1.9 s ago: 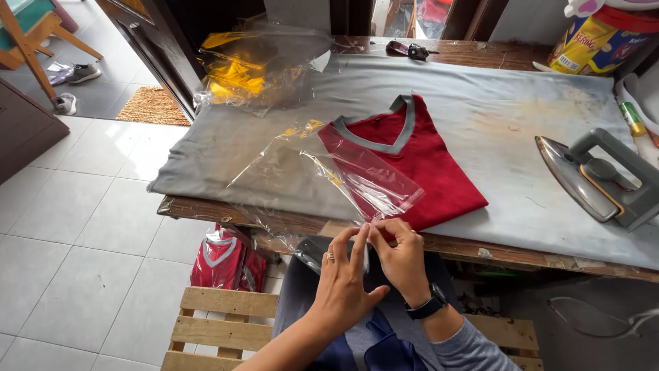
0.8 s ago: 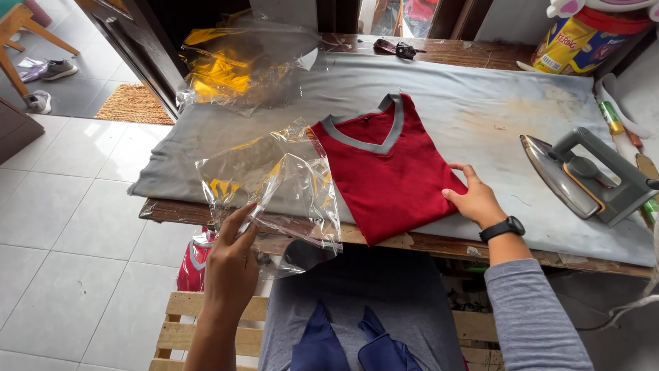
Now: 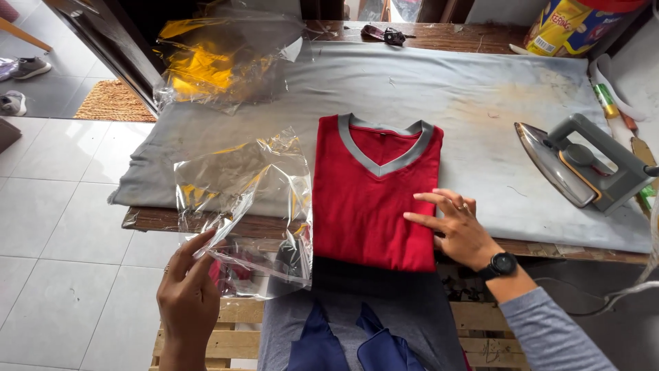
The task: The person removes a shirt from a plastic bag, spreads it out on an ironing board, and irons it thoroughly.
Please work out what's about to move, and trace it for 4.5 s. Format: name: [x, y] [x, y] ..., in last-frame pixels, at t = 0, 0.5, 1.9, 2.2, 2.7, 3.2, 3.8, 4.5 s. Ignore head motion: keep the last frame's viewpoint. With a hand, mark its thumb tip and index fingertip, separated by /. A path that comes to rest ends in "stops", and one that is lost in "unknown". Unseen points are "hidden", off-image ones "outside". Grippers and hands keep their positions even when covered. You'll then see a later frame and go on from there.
folded red V-neck shirt with gray collar: [376, 196] [366, 185] [517, 227] [457, 300] [436, 280] [432, 187] [380, 187] [388, 189]
clear plastic bag: [247, 211] [242, 220] [298, 208] [373, 187] [392, 196] [430, 151] [365, 151] [368, 155]
left hand: [196, 270]/[214, 265] [191, 283]/[219, 251] [270, 222]/[302, 179] [341, 225]/[384, 172] [426, 237]/[457, 200] [442, 229]/[500, 204] [389, 209]/[412, 181] [360, 240]/[370, 227]
right hand: [446, 229]/[406, 219] [404, 180]/[373, 188] [522, 228]/[518, 208] [498, 343]/[478, 292] [431, 256]/[436, 258] [394, 209]/[399, 207] [401, 207]/[409, 187] [445, 207]/[451, 190]

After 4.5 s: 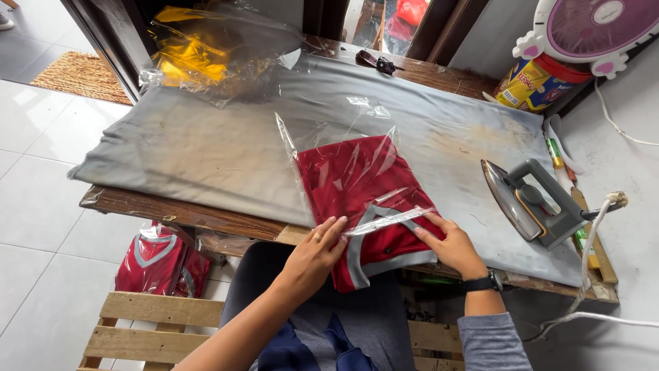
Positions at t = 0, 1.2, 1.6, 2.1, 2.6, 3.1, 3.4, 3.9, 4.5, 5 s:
folded red V-neck shirt with gray collar: [366, 206] [357, 201] [355, 201] [357, 192] [334, 195] [327, 185] [340, 184] [342, 192] [331, 187] [324, 182]
clear plastic bag: [352, 170] [350, 173] [350, 173] [344, 172] [316, 175] [320, 184] [332, 182] [339, 200] [333, 196] [322, 189]
left hand: [334, 252]/[345, 240] [373, 245]/[357, 238] [358, 242]/[356, 237] [362, 230]/[380, 207] [338, 229]/[372, 197] [370, 272]/[415, 245] [352, 251]/[399, 224] [353, 272]/[380, 252] [321, 274]/[373, 249] [321, 272]/[361, 242]
right hand: [416, 230]/[422, 215] [355, 285]/[375, 233] [369, 266]/[374, 242] [385, 252]/[387, 230] [376, 249]/[376, 232] [374, 240]/[394, 219] [392, 231]/[403, 215] [375, 249]/[380, 228] [358, 232]/[359, 216] [345, 236]/[345, 218]

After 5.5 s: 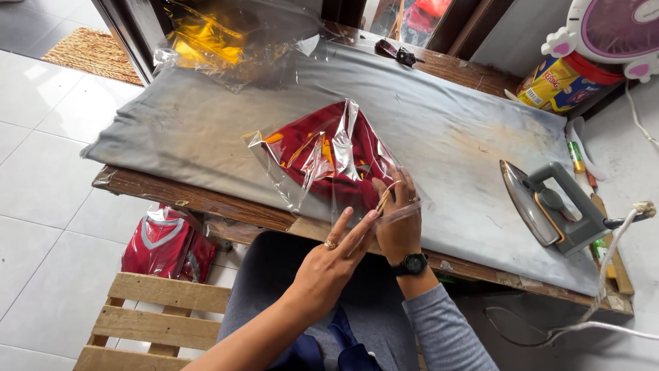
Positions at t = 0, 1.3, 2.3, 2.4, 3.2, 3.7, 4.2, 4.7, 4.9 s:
folded red V-neck shirt with gray collar: [329, 160] [328, 189] [330, 184] [329, 183] [326, 188] [325, 186] stops
clear plastic bag: [329, 167] [330, 194] [330, 192] [329, 190] [328, 195] [327, 193] stops
left hand: [331, 252]/[376, 225] [292, 251]/[274, 236] [311, 249]/[307, 243] [311, 246]/[309, 243] [314, 238]/[309, 240] [326, 241]/[313, 235] [324, 247]/[312, 242] [305, 248]/[289, 240] [294, 245]/[280, 236]
right hand: [376, 192]/[375, 177] [353, 223]/[360, 191] [317, 248]/[319, 203] [317, 249]/[317, 204] [316, 262]/[310, 219] [318, 260]/[306, 218] [320, 260]/[316, 205] [342, 281]/[346, 228] [351, 275]/[370, 228]

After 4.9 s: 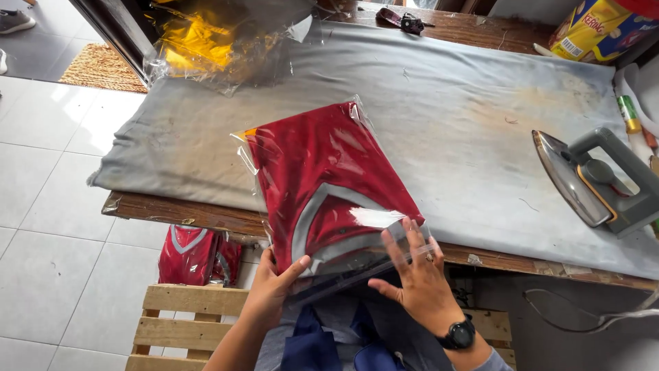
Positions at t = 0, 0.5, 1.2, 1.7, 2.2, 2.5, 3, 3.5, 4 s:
folded red V-neck shirt with gray collar: [329, 188] [365, 188] [375, 190] [375, 190] [375, 190] [375, 190] [375, 190] [375, 190] [375, 195]
clear plastic bag: [332, 194] [365, 196] [375, 198] stops
left hand: [306, 257]/[292, 246] [343, 248]/[321, 230] [382, 223]/[378, 168] [370, 156]/[343, 126] [358, 150]/[331, 126] [371, 200]/[356, 164] [367, 203]/[349, 168] [362, 228]/[347, 186] [321, 265]/[304, 254]
right hand: [370, 283]/[385, 233] [383, 269]/[430, 224] [401, 146]/[414, 129] [378, 155]/[400, 125] [410, 145]/[422, 125] [373, 203]/[391, 169] [386, 201]/[411, 158] [395, 228]/[415, 189] [437, 280]/[395, 263]

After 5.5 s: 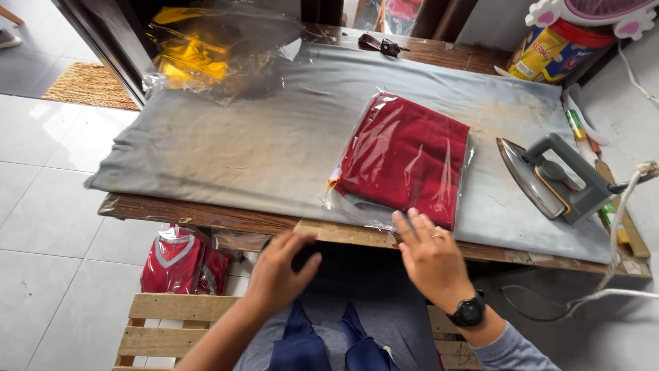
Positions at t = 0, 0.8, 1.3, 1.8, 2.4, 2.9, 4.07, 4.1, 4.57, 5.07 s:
left hand: [318, 257]/[315, 239] [331, 218]/[339, 206] [334, 233]/[345, 228] [333, 235]/[340, 229] [330, 214]/[331, 217] [330, 205]/[331, 214] [334, 206]/[325, 206] [333, 206]/[324, 202] [344, 218]/[349, 215] [341, 214]/[350, 206]
right hand: [404, 246]/[396, 213] [435, 255]/[431, 249] [460, 246]/[457, 240] [458, 246]/[449, 242] [462, 234]/[460, 235] [451, 220]/[454, 222] [424, 240]/[433, 222] [424, 239]/[433, 222] [429, 241]/[438, 223] [438, 227]/[437, 220]

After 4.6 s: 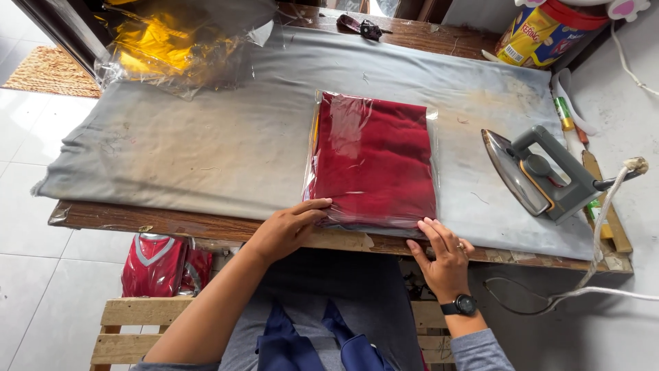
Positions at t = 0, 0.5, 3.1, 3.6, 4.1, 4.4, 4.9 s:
folded red V-neck shirt with gray collar: [373, 162] [372, 164] hidden hidden [80, 257] stops
clear plastic bag: [372, 163] [371, 164] hidden hidden [80, 257] stops
red garment with gray trim and white stripe: hidden hidden hidden hidden hidden [475, 310] [297, 247]
left hand: [318, 222]/[324, 219] [316, 217]/[325, 209] [294, 258]/[287, 240] [295, 255]/[286, 236] [294, 257]/[288, 242] [334, 336]/[365, 271] [344, 272]/[360, 247]
right hand: [409, 243]/[419, 224] [419, 228]/[417, 221] unknown

